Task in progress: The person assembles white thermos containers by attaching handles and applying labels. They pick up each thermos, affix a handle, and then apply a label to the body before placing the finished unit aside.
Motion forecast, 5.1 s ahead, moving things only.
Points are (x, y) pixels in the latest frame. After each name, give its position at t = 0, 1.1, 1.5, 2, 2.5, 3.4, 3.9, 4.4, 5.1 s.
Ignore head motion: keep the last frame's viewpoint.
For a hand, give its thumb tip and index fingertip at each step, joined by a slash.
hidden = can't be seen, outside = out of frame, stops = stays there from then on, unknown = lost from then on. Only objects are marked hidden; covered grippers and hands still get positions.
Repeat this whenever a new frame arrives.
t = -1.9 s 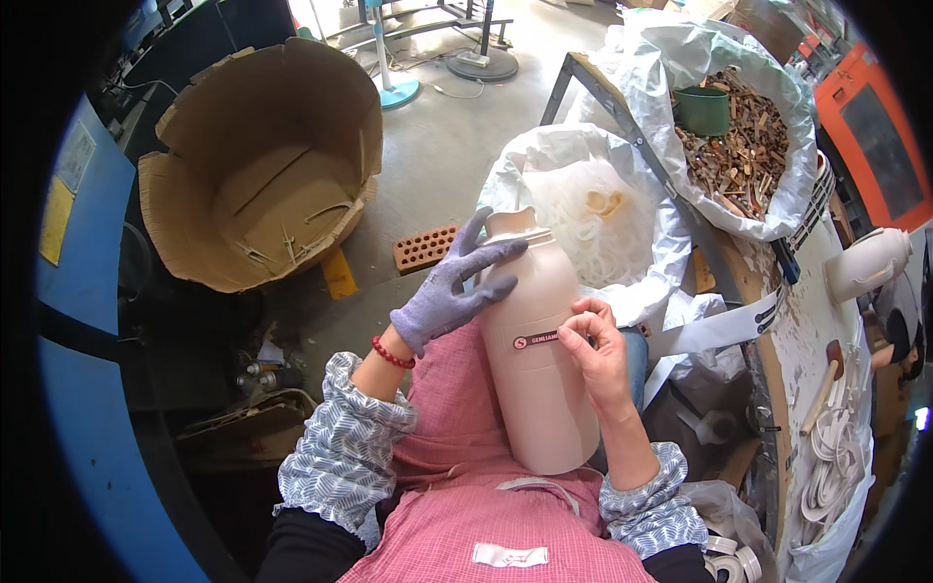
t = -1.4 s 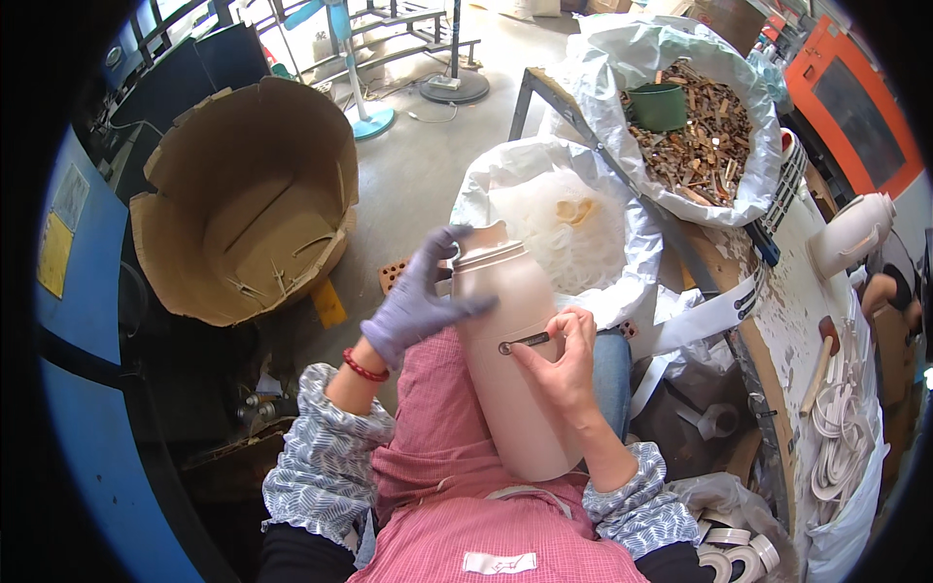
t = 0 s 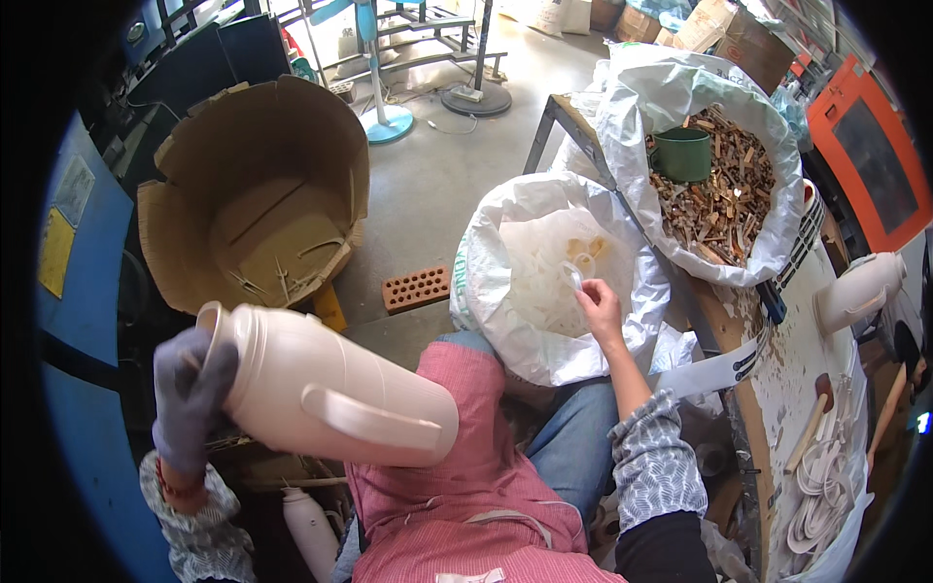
white thermos body with side handle: (332, 389) (575, 370) (570, 370) (577, 373) (549, 358) (491, 492) (508, 497) (509, 494) (543, 452)
translucent sealing ring: (574, 275) (650, 380) hidden hidden hidden hidden hidden hidden hidden
left hand: (227, 343)/(220, 352) (632, 420)/(696, 347) (622, 430)/(674, 367) (616, 449)/(669, 398) (399, 306)/(386, 291) (474, 432)/(484, 413) (496, 439)/(504, 421) (498, 437)/(504, 420) (489, 486)/(517, 465)
right hand: (576, 297)/(581, 290) (653, 406)/(653, 389) (622, 419)/(624, 403) (621, 431)/(617, 421) (705, 251)/(706, 244) (522, 425)/(533, 417) (532, 440)/(538, 427) (528, 440)/(531, 425) (704, 242)/(711, 242)

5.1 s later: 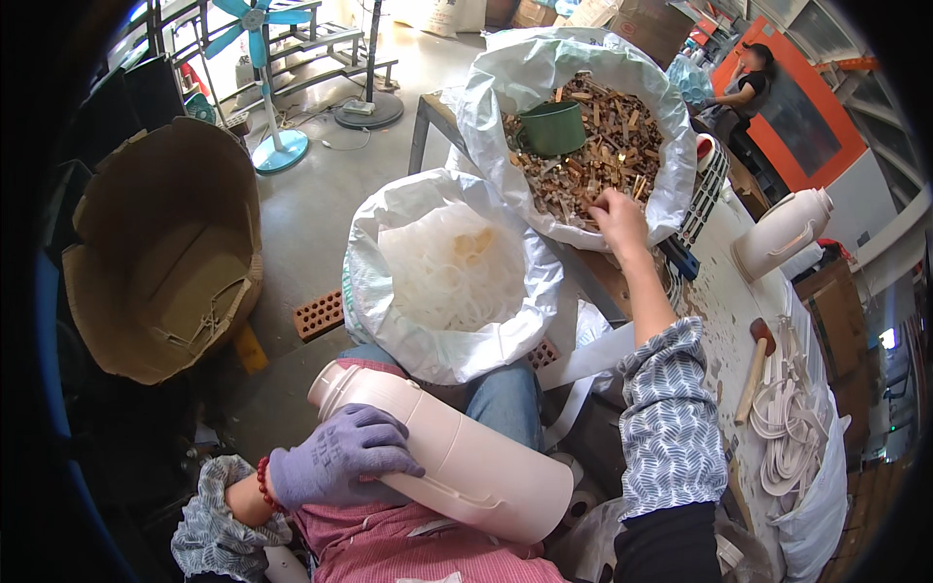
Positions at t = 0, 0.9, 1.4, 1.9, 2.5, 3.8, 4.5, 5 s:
white thermos body with side handle: (445, 455) (417, 462) (436, 456) (446, 477) (443, 475) (616, 401) (528, 378) (371, 329)
small copper trim piece: hidden hidden hidden hidden hidden hidden (530, 292) (320, 255)
small copper trim piece: (593, 210) (399, 486) (424, 491) (428, 520) (437, 523) hidden hidden hidden
red mallet with wooden handle: (755, 369) (755, 369) (755, 369) (755, 369) (755, 369) (715, 370) (754, 417) (754, 417)
left hand: (401, 497)/(419, 472) (385, 505)/(381, 469) (393, 509)/(410, 476) (404, 535)/(422, 504) (407, 531)/(424, 503) (561, 289)/(579, 279) (401, 295)/(415, 297) (229, 342)/(241, 336)
right hand: (592, 211)/(601, 210) (413, 503)/(411, 488) (424, 513)/(427, 489) (450, 525)/(440, 516) (448, 536)/(440, 516) (710, 381)/(718, 377) (631, 556)/(649, 546) (468, 551)/(448, 527)

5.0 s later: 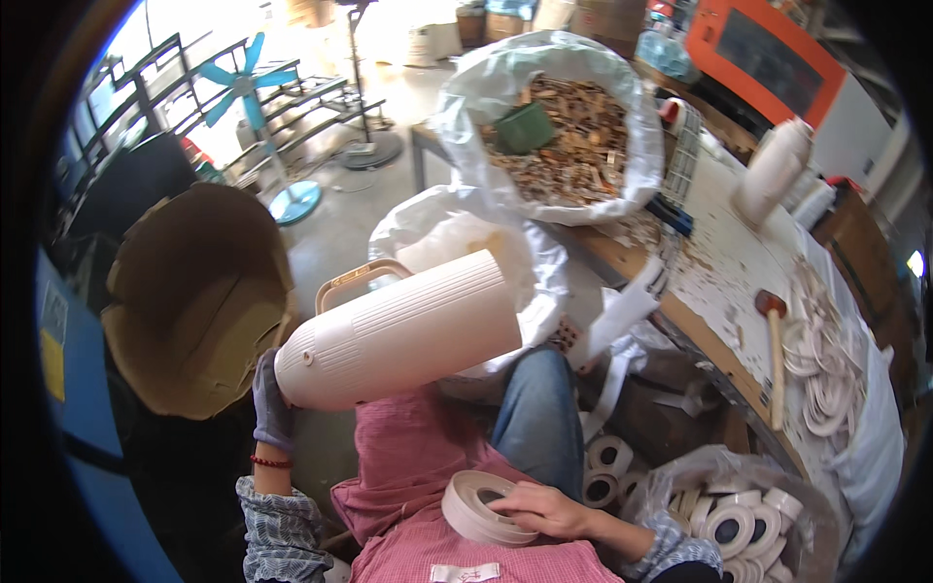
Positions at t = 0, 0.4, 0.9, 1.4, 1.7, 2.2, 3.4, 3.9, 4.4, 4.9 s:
white thermos body with side handle: (401, 335) (403, 394) (419, 418) (394, 375) (418, 363) (443, 403) (414, 384) (401, 369) (427, 390) (525, 446)
black and red label sticker: hidden hidden (339, 467) (347, 463) (352, 460) (364, 454) hidden hidden hidden hidden
small copper trim piece: (347, 277) (358, 336) hidden hidden hidden hidden hidden (351, 275) (473, 328) hidden
round threaded base cap: (485, 507) (536, 354) (549, 396) (555, 347) (593, 338) (563, 384) (536, 348) (543, 336) hidden hidden
left hand: (275, 362)/(286, 356) (275, 409)/(287, 405) (323, 401)/(349, 404) (294, 372)/(317, 364) (285, 357)/(303, 353) (345, 405)/(353, 390) (292, 400)/(306, 392) (272, 405)/(254, 381) (342, 374)/(345, 320) (513, 528)/(530, 476)
right hand: (512, 527)/(489, 504) (539, 382)/(541, 351) (532, 466)/(548, 435) (546, 422)/(558, 386) (601, 367)/(599, 336) (545, 446)/(559, 415) (536, 388)/(539, 363) (550, 321)/(526, 316) (733, 317)/(729, 306) (798, 319)/(790, 312)

